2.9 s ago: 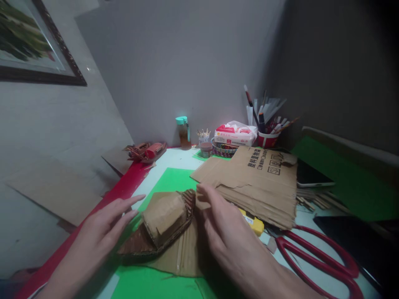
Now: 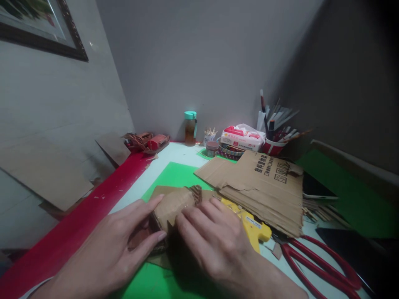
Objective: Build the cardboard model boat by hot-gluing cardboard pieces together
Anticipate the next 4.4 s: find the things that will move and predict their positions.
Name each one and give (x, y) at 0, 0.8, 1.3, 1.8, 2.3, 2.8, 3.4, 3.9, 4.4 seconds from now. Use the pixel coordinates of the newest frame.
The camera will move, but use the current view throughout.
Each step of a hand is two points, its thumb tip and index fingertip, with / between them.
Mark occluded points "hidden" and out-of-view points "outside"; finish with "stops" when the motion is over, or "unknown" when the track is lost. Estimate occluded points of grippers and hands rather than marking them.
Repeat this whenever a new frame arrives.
cardboard boat hull: (167, 233) (170, 227) (164, 233) (161, 234) (155, 228) (158, 219) (158, 219) (158, 219) (170, 214)
curved cardboard boat canopy: (173, 208) (167, 207) (163, 213) (156, 214) (158, 209) (159, 206) (178, 191) (177, 195) (198, 182)
left hand: (162, 231)/(164, 203) (151, 226)/(157, 195) (122, 226)/(126, 198) (137, 234)/(137, 235) (134, 237)/(143, 226) (135, 240)/(145, 225) (134, 230)/(141, 231) (153, 238)/(163, 223) (158, 213)/(166, 215)
right hand: (184, 227)/(178, 229) (220, 203)/(198, 192) (216, 230)/(197, 218) (205, 242)/(186, 235) (176, 239)/(172, 194) (165, 226)/(172, 184) (185, 212)/(197, 170) (185, 215)/(197, 174) (214, 193)/(220, 158)

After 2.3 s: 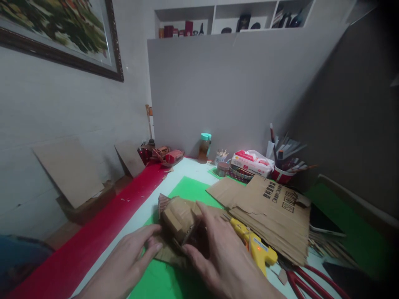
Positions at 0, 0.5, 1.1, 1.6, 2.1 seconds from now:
cardboard boat hull: (178, 233) (178, 226) (178, 226) (178, 226) (188, 223)
curved cardboard boat canopy: (179, 217) (179, 215) (197, 204) (195, 208) (218, 199)
left hand: (161, 237)/(163, 231) (162, 240)/(164, 230) (162, 231)/(162, 234) (175, 241)/(180, 230) (179, 220)/(184, 223)
right hand: (194, 245)/(192, 206) (185, 233)/(190, 197) (205, 222)/(213, 188) (204, 225)/(213, 192) (231, 209)/(235, 182)

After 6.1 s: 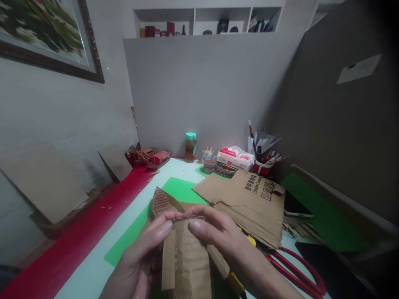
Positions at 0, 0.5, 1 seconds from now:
curved cardboard boat canopy: (187, 257) (193, 254) (194, 245)
right hand: (189, 222)/(184, 219) (192, 214)/(190, 209) (213, 202)/(207, 200)

